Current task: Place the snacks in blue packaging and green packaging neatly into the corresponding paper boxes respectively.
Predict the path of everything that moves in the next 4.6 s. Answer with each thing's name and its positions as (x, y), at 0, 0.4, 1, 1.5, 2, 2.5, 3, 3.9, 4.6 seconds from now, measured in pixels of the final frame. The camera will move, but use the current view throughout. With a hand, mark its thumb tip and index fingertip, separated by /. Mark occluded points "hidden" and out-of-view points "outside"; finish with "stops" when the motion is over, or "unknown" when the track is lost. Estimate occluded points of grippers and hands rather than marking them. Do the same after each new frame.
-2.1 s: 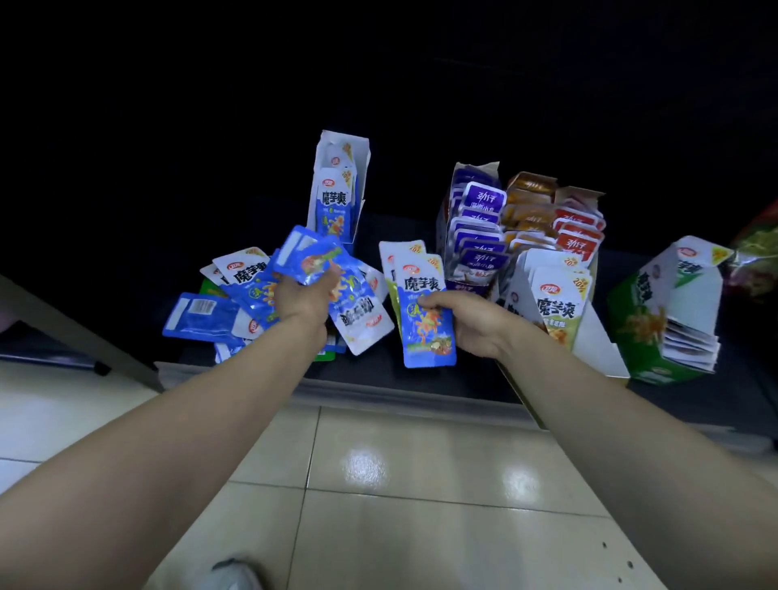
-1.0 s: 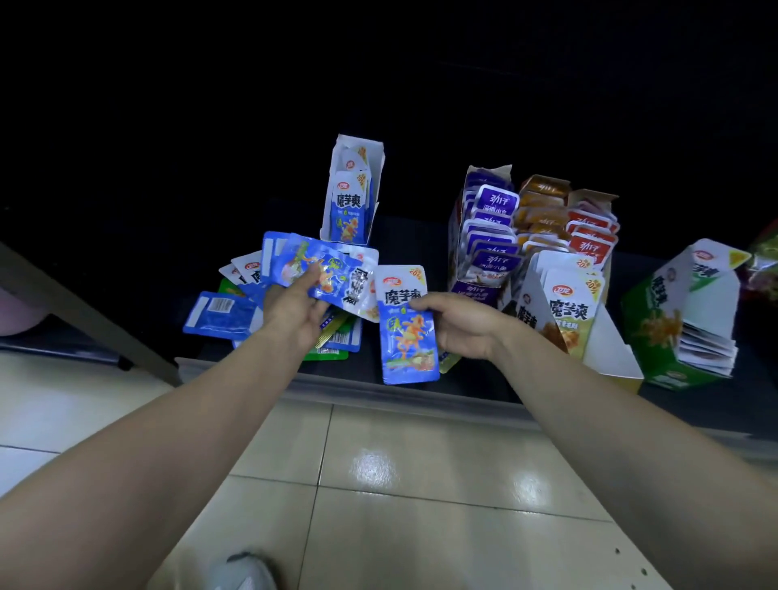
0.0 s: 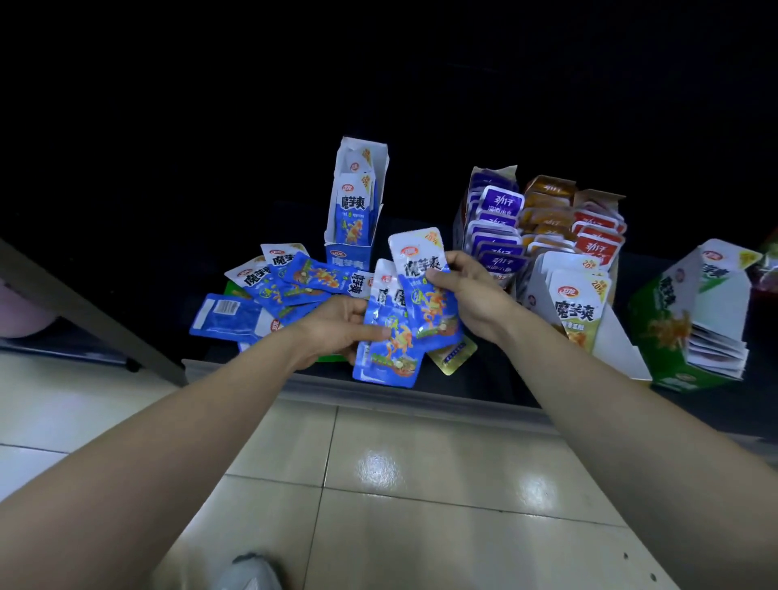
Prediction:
stack of blue snack packets: (389, 331) (366, 284) (374, 278) (361, 164) (346, 197) (359, 184) (352, 203) stops
blue snack packet: (425, 287) (425, 278) (381, 281) (365, 165) (346, 198) (361, 184) (352, 205) stops
blue snack packet: hidden hidden hidden (352, 282) (352, 282) (352, 282) (352, 282) (356, 309) (228, 340)
left hand: (391, 333)/(393, 325) (355, 293)/(360, 289) (353, 269)/(360, 288) (330, 264)/(328, 228) (326, 272)/(327, 233) (330, 266)/(330, 239) (329, 268)/(330, 237) (334, 304)/(329, 299) (229, 335)/(219, 332)
right hand: (425, 273)/(431, 268) (425, 262)/(413, 264) (384, 280)/(375, 276) (369, 184)/(376, 173) (355, 203)/(365, 189) (386, 186)/(381, 195) (367, 207)/(379, 181) (378, 303)/(380, 288) (282, 344)/(289, 294)

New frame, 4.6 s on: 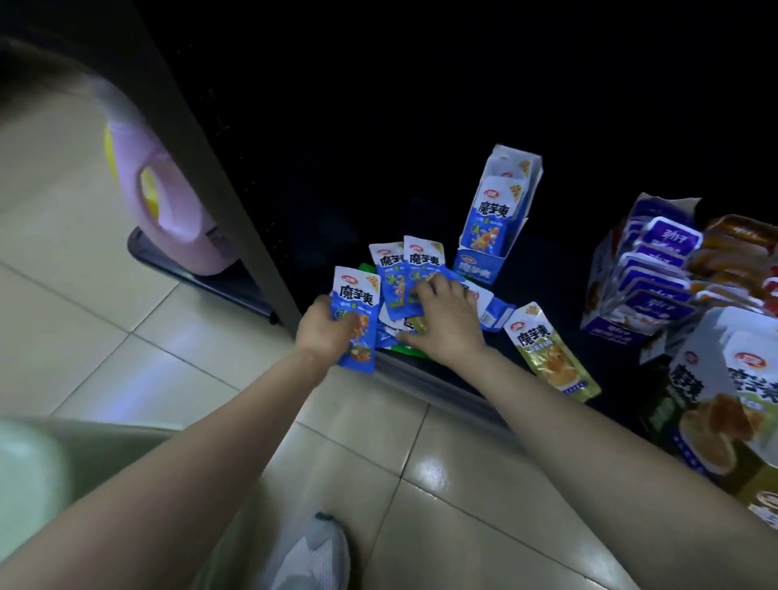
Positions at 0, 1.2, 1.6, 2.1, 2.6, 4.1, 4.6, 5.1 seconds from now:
blue snack packet: (355, 317) (349, 337) (410, 314) (385, 301) (476, 302) (492, 188) (499, 189) (501, 210)
pair of blue snack packets: (412, 274) (439, 281) (459, 321) (419, 303) (486, 307) (497, 190) (506, 189) (503, 209)
yellow snack packet: hidden (452, 338) (481, 382) (517, 355) (527, 371) stops
left hand: (357, 314)/(350, 309) (341, 334)/(339, 325) (439, 311)/(416, 307) (411, 294)/(393, 290) (462, 270)/(461, 279) (478, 230)/(469, 189) (482, 228)/(472, 182) (479, 238)/(472, 194)
right hand: (397, 333)/(412, 288) (433, 284)/(445, 274) (449, 336)/(445, 317) (509, 346)/(507, 324) (478, 313)/(467, 305) (498, 214)/(504, 206) (496, 230)/(514, 203) (500, 237)/(530, 200)

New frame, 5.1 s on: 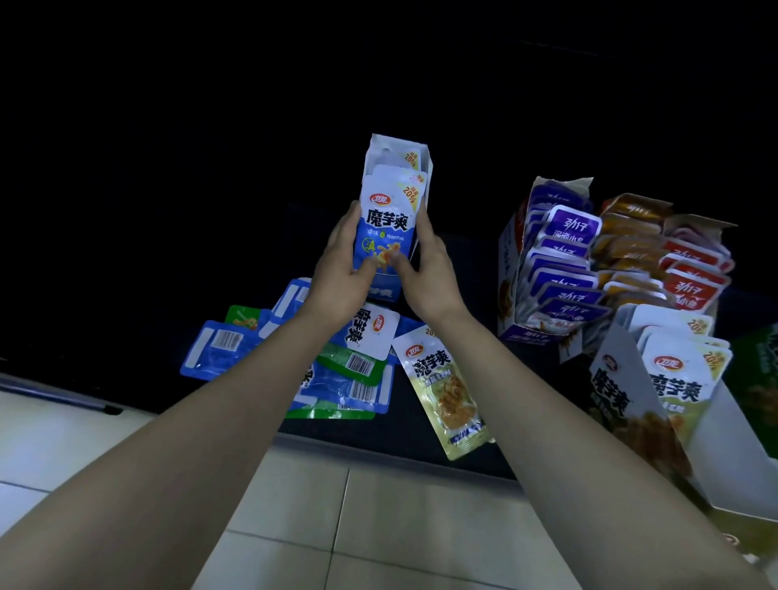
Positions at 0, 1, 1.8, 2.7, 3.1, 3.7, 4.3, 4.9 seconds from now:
pair of blue snack packets: (389, 220) (382, 236) (382, 236) hidden hidden hidden hidden hidden
blue snack packet: (351, 324) (347, 323) (419, 177) (384, 221) stops
pair of green snack packets: (353, 361) (353, 361) (353, 361) (329, 337) (354, 285) (336, 349) (390, 329) outside
left hand: (372, 254)/(353, 200) (314, 343)/(296, 276) (361, 305)/(355, 249) (282, 376)/(269, 329) (312, 324)/(288, 291) (330, 319)/(322, 313) (375, 293)/(377, 286) outside
right hand: (396, 248)/(423, 199) (384, 317)/(377, 319) (428, 202)/(428, 212) (348, 376)/(349, 318) (408, 287)/(390, 286) (444, 373)/(438, 343) (386, 332)/(394, 311) outside

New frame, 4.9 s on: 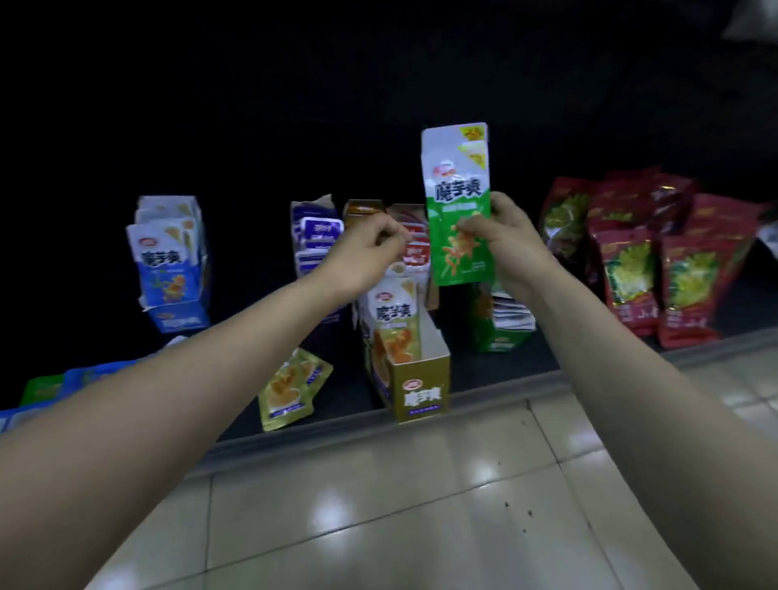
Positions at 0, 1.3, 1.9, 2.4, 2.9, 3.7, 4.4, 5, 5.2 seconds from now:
pair of green snack packets: (458, 204) (503, 247) stops
blue snack packet: hidden hidden hidden hidden hidden (151, 394) (161, 386) (153, 337) (179, 352)
blue snack packet: hidden hidden hidden hidden (115, 387) (178, 370) (204, 361) (179, 373) (179, 373)
blue snack packet: hidden hidden hidden (33, 407) (75, 366) (90, 331) stops
left hand: (402, 237)/(409, 242) (503, 269)/(497, 239) (358, 243)/(374, 244) (149, 407)/(153, 371) (143, 399)/(131, 370) (144, 425)/(103, 372) (161, 417)/(122, 373) (151, 367)/(155, 369) (175, 377)/(182, 378)
right hand: (460, 225)/(463, 207) (507, 265)/(528, 248) (393, 192)/(378, 178) (213, 373)/(207, 351) (228, 375)/(217, 344) (218, 393)/(204, 356) (210, 365)/(213, 350) (184, 334)/(189, 345) (167, 344)/(169, 362)

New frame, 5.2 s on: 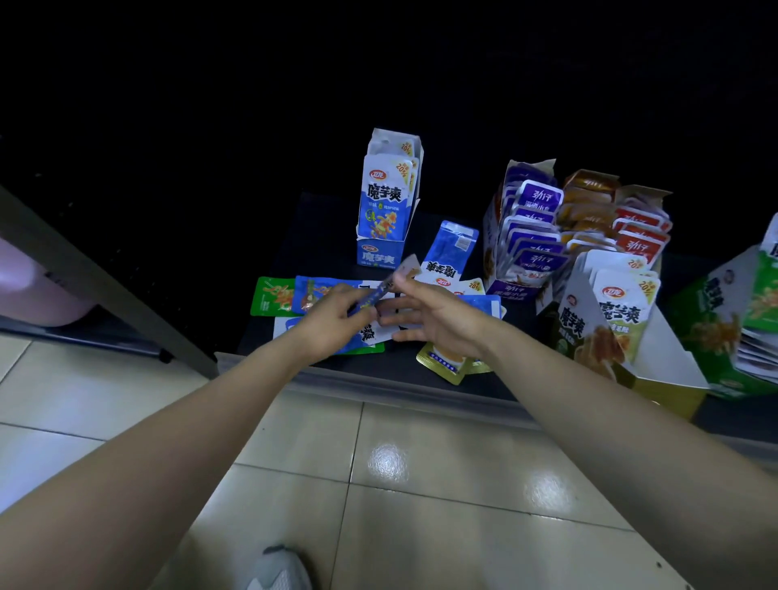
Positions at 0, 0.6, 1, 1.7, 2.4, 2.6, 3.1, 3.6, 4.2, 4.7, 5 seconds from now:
blue snack packet: (383, 287) (318, 280) (307, 277) (337, 276) (381, 309) (352, 293) (347, 304) (339, 298) (341, 291) (320, 296) (324, 297)
blue snack packet: (350, 333) (350, 333) (350, 333) (401, 293) (425, 310) (414, 303) (366, 305) (351, 300) (365, 298) (345, 302) (346, 303)
blue snack packet: (462, 308) (462, 308) (462, 308) (462, 308) (462, 308) (462, 308) (462, 308) (448, 274) (378, 296) (356, 297) (359, 301)
blue snack packet: (447, 255) (447, 255) (447, 255) (447, 255) (447, 255) (447, 255) (447, 255) (447, 255) (450, 251) (427, 283) (428, 286)
left hand: (377, 310)/(377, 311) (309, 283)/(317, 279) (301, 282)/(275, 233) (319, 285)/(326, 256) (403, 320)/(399, 307) (352, 288)/(356, 280) (362, 295)/(360, 291) (345, 288)/(341, 285) (376, 298)/(367, 284) (354, 298)/(345, 287) (354, 301)/(347, 290)
right hand: (392, 278)/(376, 294) (396, 335)/(373, 303) (412, 317)/(394, 300) (434, 244)/(433, 261) (423, 250)/(414, 259) (422, 255)/(421, 267) (428, 296)/(425, 261) (445, 267)/(440, 263) (410, 278)/(415, 267) (416, 326)/(423, 271) (413, 343)/(420, 278)

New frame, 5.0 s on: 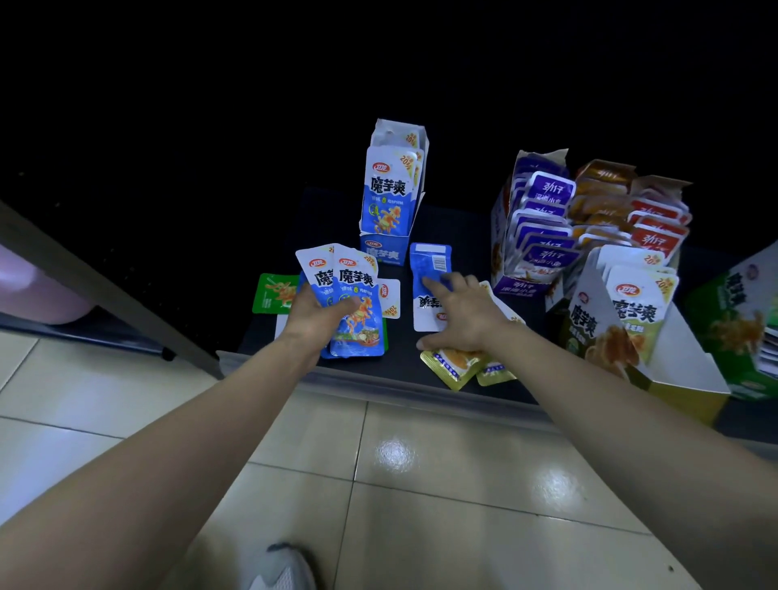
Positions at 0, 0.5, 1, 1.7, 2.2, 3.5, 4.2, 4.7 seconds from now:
blue snack packet: (326, 294) (319, 294) (354, 317) (373, 278) (405, 127) (386, 174) (390, 181) (390, 181)
blue snack packet: (349, 300) (340, 299) (373, 320) (379, 284) (406, 139) (391, 182) (391, 193) (391, 193)
blue snack packet: (357, 302) (348, 305) (379, 323) (379, 288) (403, 138) (393, 183) (390, 198) (390, 198)
blue snack packet: (430, 286) (440, 269) (412, 326) (379, 291) (402, 143) (394, 186) (390, 203) (390, 203)
left hand: (357, 299)/(350, 287) (350, 296)/(338, 283) (373, 315)/(376, 305) (366, 262)/(375, 265) (362, 237)/(359, 202) (374, 227)/(361, 177) (358, 267)/(345, 227) (335, 300)/(326, 265)
right hand: (417, 341)/(425, 274) (460, 264)/(459, 273) (429, 263)/(433, 272) (372, 293)/(365, 275) (383, 165)/(415, 151) (395, 211)/(408, 185) (411, 225)/(431, 209) (393, 293)/(402, 277)

